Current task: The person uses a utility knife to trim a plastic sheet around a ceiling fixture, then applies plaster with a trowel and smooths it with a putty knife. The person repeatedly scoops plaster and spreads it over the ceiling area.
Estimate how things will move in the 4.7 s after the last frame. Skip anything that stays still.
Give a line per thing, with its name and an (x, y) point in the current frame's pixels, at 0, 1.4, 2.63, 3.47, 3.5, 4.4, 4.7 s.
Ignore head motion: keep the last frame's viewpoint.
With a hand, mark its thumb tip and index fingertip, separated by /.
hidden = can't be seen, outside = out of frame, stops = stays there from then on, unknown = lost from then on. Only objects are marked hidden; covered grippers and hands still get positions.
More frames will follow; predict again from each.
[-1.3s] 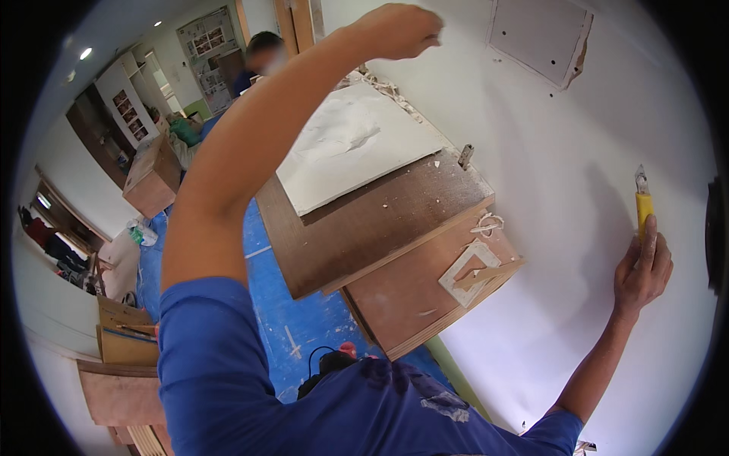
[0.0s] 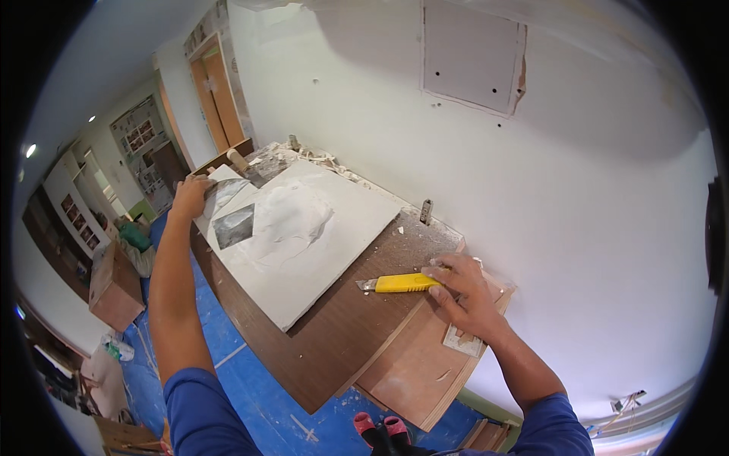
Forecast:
yellow utility knife: (401, 283) (407, 284) (412, 272) (404, 282) stops
wide wooden-handled putty knife: (221, 194) (442, 196) (282, 303) (279, 310) stops
flat rectangular metal scraper: (235, 226) (235, 226) (235, 226) (255, 174) (281, 178) (457, 115) (456, 110)
left hand: (198, 197)/(211, 184) (374, 255)/(365, 254) (286, 318)/(260, 337) (239, 186)/(237, 180) (262, 189)/(258, 182) (142, 356)/(146, 351) (140, 369)/(146, 364)
right hand: (436, 290)/(429, 270) (441, 273)/(444, 235) (435, 282)/(428, 262) (420, 266)/(422, 234) (407, 265)/(408, 231) (455, 109)/(468, 104) (458, 98)/(467, 84)

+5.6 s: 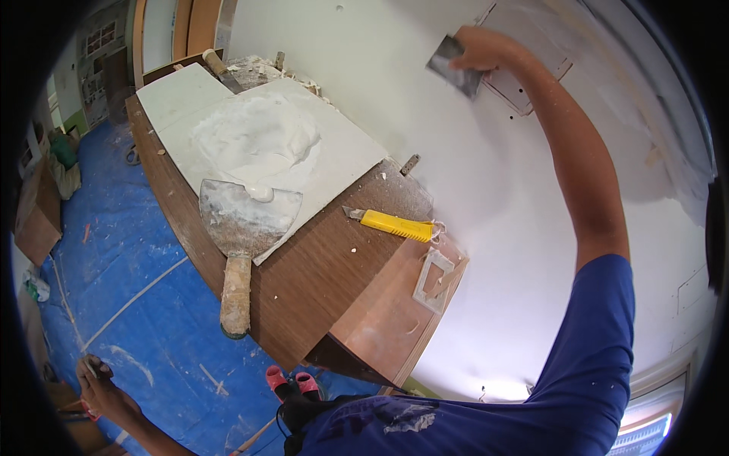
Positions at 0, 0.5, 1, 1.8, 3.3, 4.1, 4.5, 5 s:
wide wooden-handled putty knife: (244, 236) (244, 236) (240, 235) (174, 285) (389, 276) (406, 257) (458, 297) (384, 243)
flat rectangular metal scraper: (456, 66) (453, 104) (306, 132) (219, 148) (467, 218) (570, 249) (565, 226) (555, 193)
left hand: (82, 362)/(91, 359) (102, 338)/(111, 332) (244, 273)/(206, 284) (192, 314)/(186, 290) (350, 324)/(376, 295) (381, 311)/(390, 288) (425, 343)/(435, 313) (358, 299)/(354, 261)
right hand: (455, 47)/(454, 23) (446, 93)/(462, 90) (320, 138)/(322, 134) (238, 143)/(228, 138) (469, 238)/(479, 208) (569, 270)/(571, 238) (495, 259)/(487, 234) (570, 201)/(545, 183)

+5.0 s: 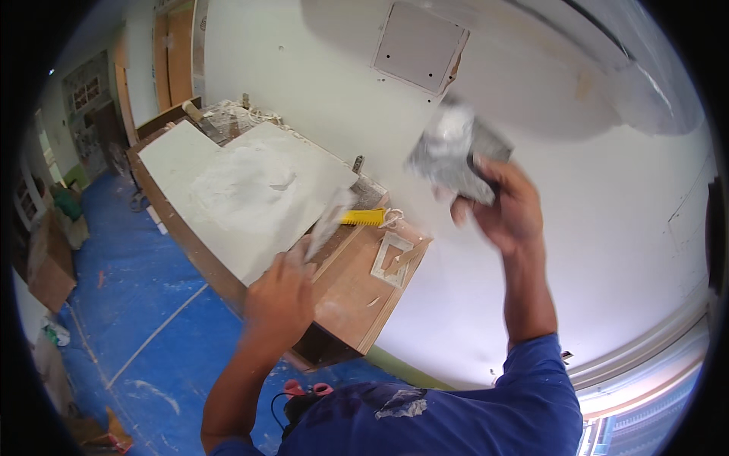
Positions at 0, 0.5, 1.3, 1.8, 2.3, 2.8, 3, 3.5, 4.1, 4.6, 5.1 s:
wide wooden-handled putty knife: (326, 226) (246, 235) (246, 231) (360, 248) (346, 220) (353, 238) (348, 250) (351, 255) (343, 252) (386, 241) (359, 239)
flat rectangular metal scraper: (459, 154) (444, 75) (427, 114) (430, 209) (442, 216) (464, 63) (458, 48) (467, 39) (442, 120) (440, 201) (470, 157)
left hand: (309, 271)/(301, 240) (265, 279)/(263, 268) (264, 274)/(260, 267) (322, 278)/(351, 264) (343, 268)/(338, 236) (347, 293)/(340, 272) (343, 296)/(337, 277) (343, 302)/(336, 280) (340, 292)/(346, 280) (355, 277)/(375, 259) (356, 277)/(350, 259)
right hand: (479, 157)/(454, 149) (464, 85)/(462, 73) (436, 123)/(440, 111) (441, 221)/(428, 191) (458, 223)/(440, 208) (488, 76)/(479, 62) (481, 56)/(469, 41) (484, 54)/(476, 41) (469, 135)/(453, 117) (465, 218)/(446, 194) (482, 169)/(464, 160)

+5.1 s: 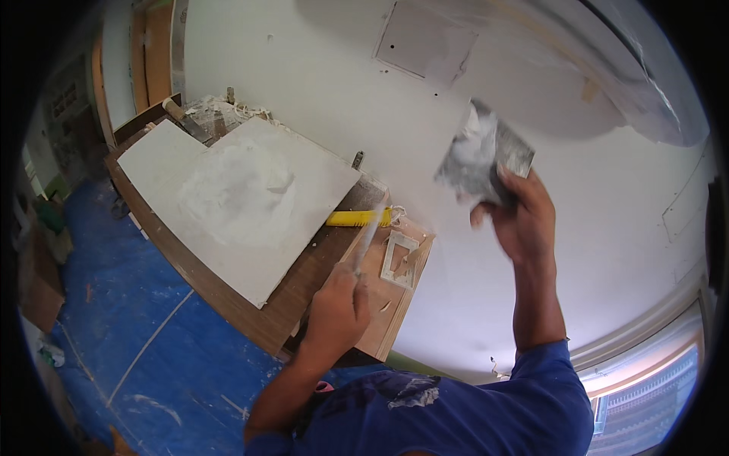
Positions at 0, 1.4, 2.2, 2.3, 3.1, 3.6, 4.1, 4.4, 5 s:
wide wooden-handled putty knife: (366, 242) (375, 261) (354, 257) (350, 258) (309, 304) (195, 296) (209, 269) stops
flat rectangular metal scraper: (485, 156) (379, 79) (395, 115) (433, 145) (374, 253) (260, 131) (284, 161) (279, 194) (302, 199)
left hand: (365, 283)/(358, 265) (367, 301)/(360, 271) (361, 297)/(356, 289) (355, 296)/(356, 287) (302, 350)/(322, 333) (229, 334)/(227, 313) (232, 305)/(229, 283) stops
right hand: (499, 169)/(477, 158) (390, 96)/(392, 80) (411, 135)/(404, 117) (435, 161)/(427, 140) (405, 256)/(357, 252) (294, 125)/(260, 129) (325, 156)/(291, 155) (317, 186)/(283, 187) (338, 186)/(302, 191)

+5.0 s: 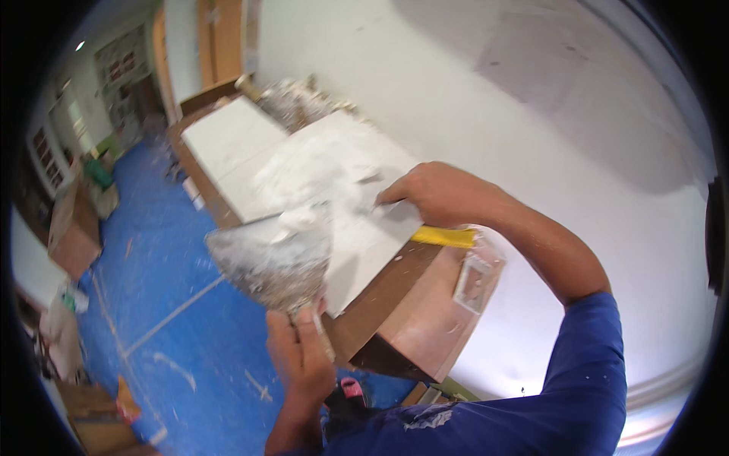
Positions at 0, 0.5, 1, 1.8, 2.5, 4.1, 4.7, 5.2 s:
wide wooden-handled putty knife: (280, 268) (422, 281) (407, 277) (450, 296) (282, 220) (306, 243) stops
flat rectangular metal scraper: (385, 205) (504, 230) (500, 252) (482, 246) (468, 153) (473, 41) (453, 73) (461, 61)
left hand: (298, 312)/(296, 286) (380, 324)/(404, 309) (407, 340)/(411, 304) (413, 336)/(431, 314) (297, 269)/(304, 281) (319, 295)/(317, 310) (321, 297)/(322, 304) (322, 294)/(323, 303)
right hand: (425, 198)/(385, 197) (502, 248)/(515, 208) (523, 262)/(504, 239) (508, 267)/(499, 252) (508, 177)/(480, 146) (486, 57)/(487, 52) (471, 85)/(469, 73) (476, 68)/(475, 59)

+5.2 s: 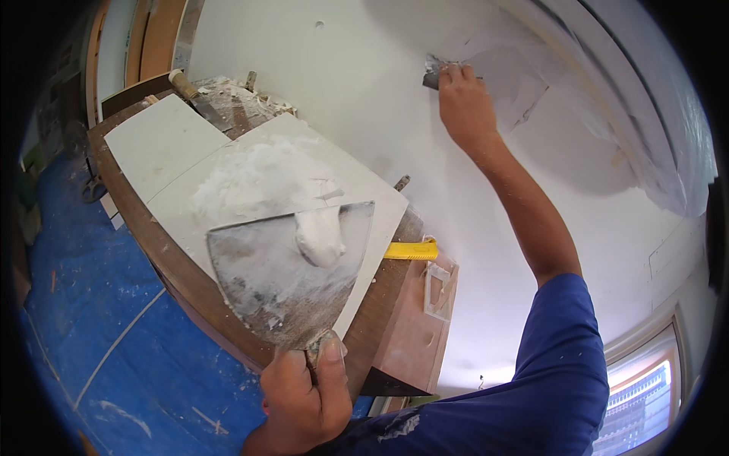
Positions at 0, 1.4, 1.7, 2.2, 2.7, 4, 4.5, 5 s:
wide wooden-handled putty knife: (294, 283) (423, 291) (432, 285) (424, 278) (369, 282) (269, 273) (281, 254) (389, 257)
flat rectangular metal scraper: (437, 74) hidden (521, 212) (503, 237) (536, 194) (448, 48) (467, 140) (473, 230)
left hand: (329, 344)/(326, 352) (382, 348)/(407, 328) (406, 340)/(421, 323) (433, 358)/(433, 331) (361, 328)/(368, 301) (312, 333)/(313, 322) (307, 318)/(317, 315) (358, 300)/(373, 297)
right hand: (452, 84)/(452, 74) (451, 261)/(451, 228) (520, 246)/(517, 199) (506, 266)/(489, 234) (556, 197)/(537, 177) (453, 68)/(455, 63) (477, 161)/(471, 141) (464, 242)/(477, 212)

